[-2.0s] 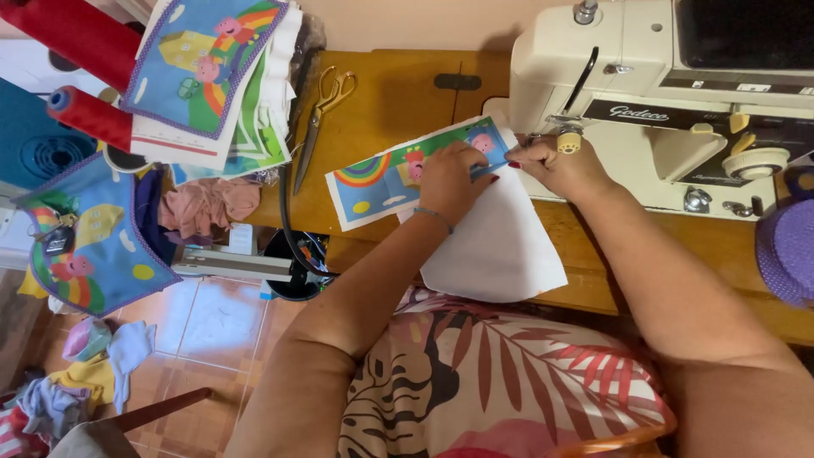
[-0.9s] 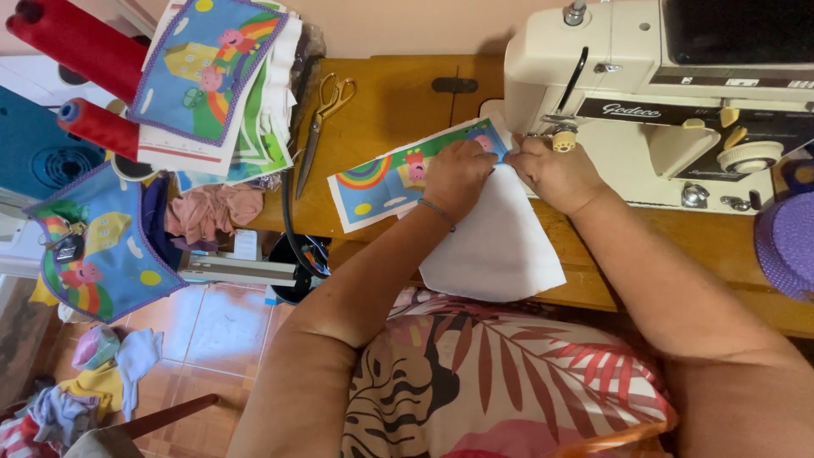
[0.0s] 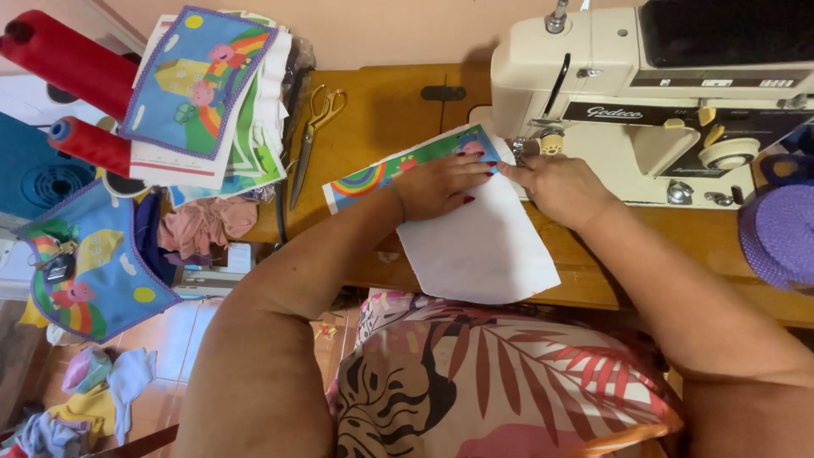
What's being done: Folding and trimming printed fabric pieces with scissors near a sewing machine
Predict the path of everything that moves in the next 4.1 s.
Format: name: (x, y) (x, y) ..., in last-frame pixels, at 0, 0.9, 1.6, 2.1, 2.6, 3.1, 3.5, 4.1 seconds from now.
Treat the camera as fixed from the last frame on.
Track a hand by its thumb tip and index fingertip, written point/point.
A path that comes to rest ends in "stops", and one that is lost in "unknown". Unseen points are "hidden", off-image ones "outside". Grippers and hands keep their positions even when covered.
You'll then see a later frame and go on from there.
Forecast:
white fabric with blue cartoon-print strip: (455, 214) (464, 209) (499, 223) (534, 219) (533, 214) (533, 211) (542, 213) (539, 220)
left hand: (476, 196)/(491, 178) (473, 196)/(491, 179) (502, 207)/(512, 167) (539, 213)/(519, 160) (552, 220)/(522, 164) (553, 221)/(522, 163) (539, 210)/(523, 161) (518, 192)/(521, 162)
right hand: (530, 181)/(503, 169) (539, 182)/(513, 169) (521, 226)/(523, 189) (553, 197)/(541, 177) (575, 139)/(576, 145) (560, 146)/(565, 149) (536, 183)/(528, 163) (718, 151)/(678, 188)

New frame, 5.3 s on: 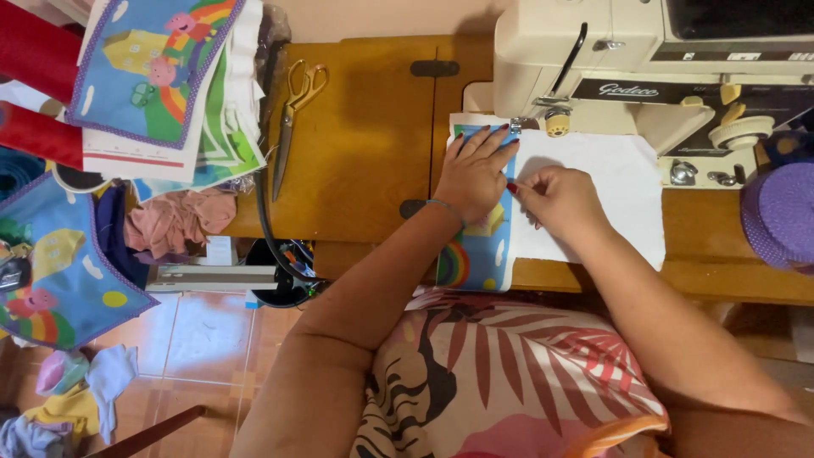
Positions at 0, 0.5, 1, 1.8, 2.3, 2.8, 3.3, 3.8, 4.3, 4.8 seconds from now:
white fabric with blue cartoon-print strip: (541, 204) (537, 203) (541, 203) (541, 202) (541, 202) (543, 200) (539, 200) (541, 196) (540, 191) (541, 182)
left hand: (499, 171)/(518, 143) (500, 173)/(517, 144) (499, 170)/(517, 143) (498, 171)/(518, 142) (512, 175)/(519, 144) (510, 181)/(522, 146) (511, 183)/(521, 145) (514, 175)/(522, 141) (519, 174)/(509, 126) (525, 163)/(503, 112)
right hand: (518, 192)/(521, 197) (511, 195)/(516, 196) (511, 189)/(517, 188) (509, 201)/(509, 197) (509, 203)/(512, 206) (517, 200)/(520, 206) (547, 181)/(551, 153) (548, 174)/(553, 147) (549, 167)/(555, 142) (553, 157)/(558, 131)

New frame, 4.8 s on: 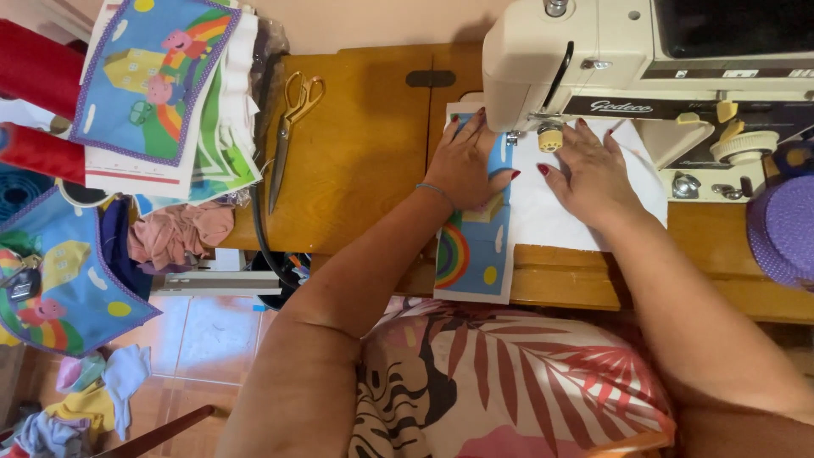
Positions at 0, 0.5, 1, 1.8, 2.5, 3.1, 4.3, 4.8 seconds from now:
white fabric with blue cartoon-print strip: (535, 193) (535, 182) (536, 173) (538, 174) (537, 174) (538, 174) (531, 163) (529, 147)
left hand: (518, 175)/(496, 122) (518, 167)/(496, 110) (520, 158)/(494, 101) (500, 193)/(514, 158) (492, 213)/(511, 176) (498, 234)/(518, 201) (495, 242)/(513, 197) (499, 228)/(517, 178)
right hand: (547, 168)/(554, 141) (548, 157)/(554, 133) (554, 153)/(561, 151) (527, 235)/(526, 217) (516, 243)/(516, 227) (520, 242)/(510, 226) (550, 183)/(549, 157) (549, 167)/(558, 155)

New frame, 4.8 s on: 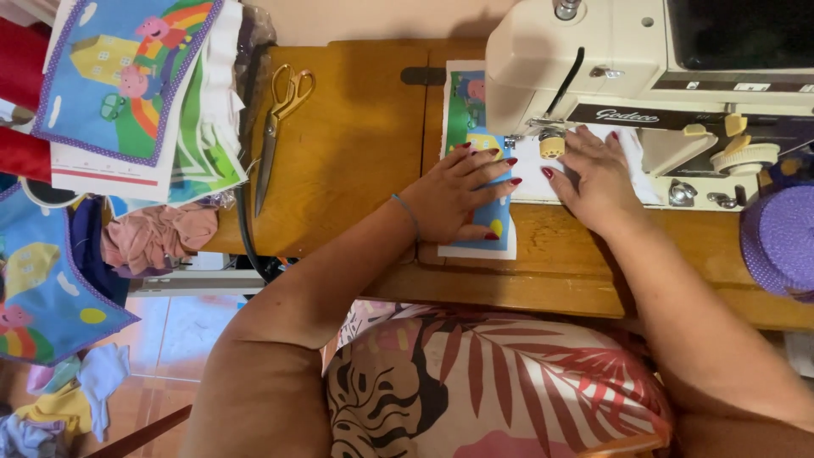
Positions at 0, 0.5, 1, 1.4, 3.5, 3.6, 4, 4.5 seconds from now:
white fabric with blue cartoon-print strip: (529, 153) (529, 146) (528, 138) (528, 136) (525, 123) stops
left hand: (498, 238)/(518, 186) (497, 220)/(515, 170) (502, 205)/(514, 163) (511, 209)/(516, 166) (492, 184)/(490, 131) (493, 185)/(489, 131) (492, 180)/(485, 128) (489, 177)/(480, 120)
right hand: (548, 173)/(557, 161) (554, 162)/(557, 144) (541, 172)/(530, 160) (546, 172)/(536, 161) unknown

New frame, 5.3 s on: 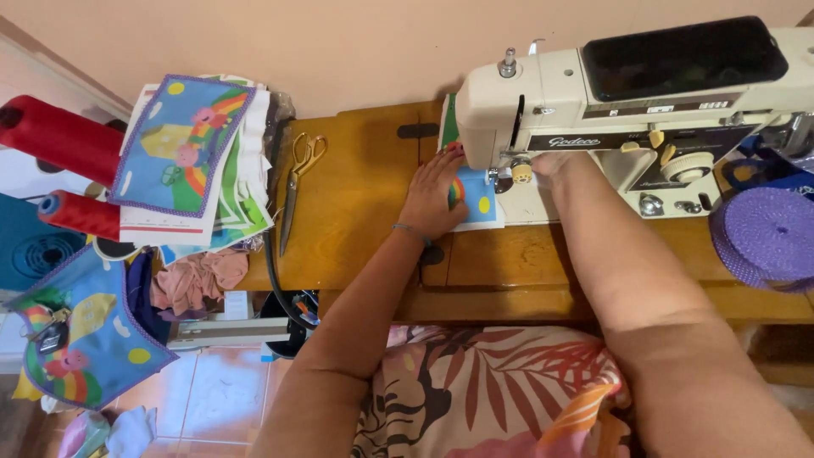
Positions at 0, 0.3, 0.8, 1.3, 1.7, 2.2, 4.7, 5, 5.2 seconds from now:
white fabric with blue cartoon-print strip: (504, 159) (506, 154) (529, 207) (507, 235) (505, 233) (470, 229) (403, 201) stops
left hand: (461, 204)/(463, 156) (459, 195)/(461, 152) (395, 184)/(381, 149) (392, 196)/(389, 174) (437, 237)/(425, 231) (488, 241)/(478, 195) (298, 205)/(292, 185) (312, 197)/(290, 176) (311, 182)/(291, 163)
right hand: (536, 149)/(532, 158) (528, 157)/(532, 160) (528, 228)/(528, 225) (534, 280)/(524, 266) (558, 268)/(553, 235) (525, 280)/(522, 243) unknown

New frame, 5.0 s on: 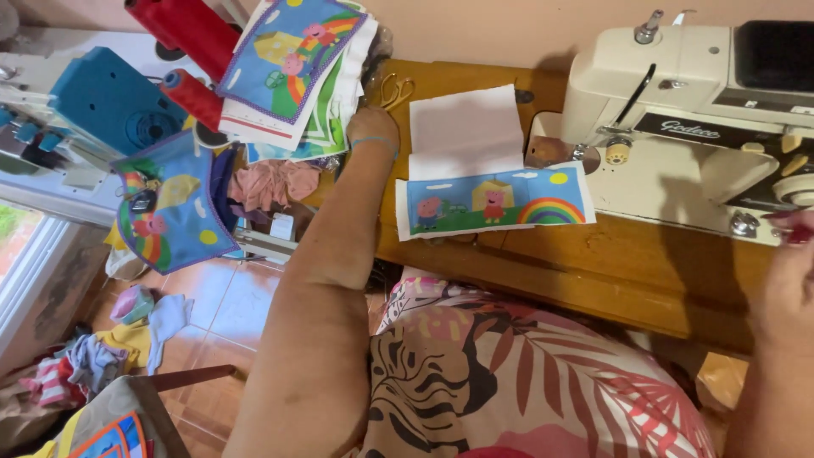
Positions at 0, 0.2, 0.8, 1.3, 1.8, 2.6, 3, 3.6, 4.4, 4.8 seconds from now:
gold-handled scissors: (379, 109) (379, 108) (511, 309) (559, 304) (648, 314) (603, 293) (611, 289) (590, 268) (586, 258) (586, 258)
left hand: (385, 143)/(370, 118) (391, 127)/(376, 103) (489, 329)/(531, 301) (539, 278)/(563, 279) (507, 222)/(518, 214) (522, 214)/(525, 221) (530, 227)/(534, 233) (532, 230)/(542, 232) (545, 222)/(543, 228) (544, 223)/(542, 229)

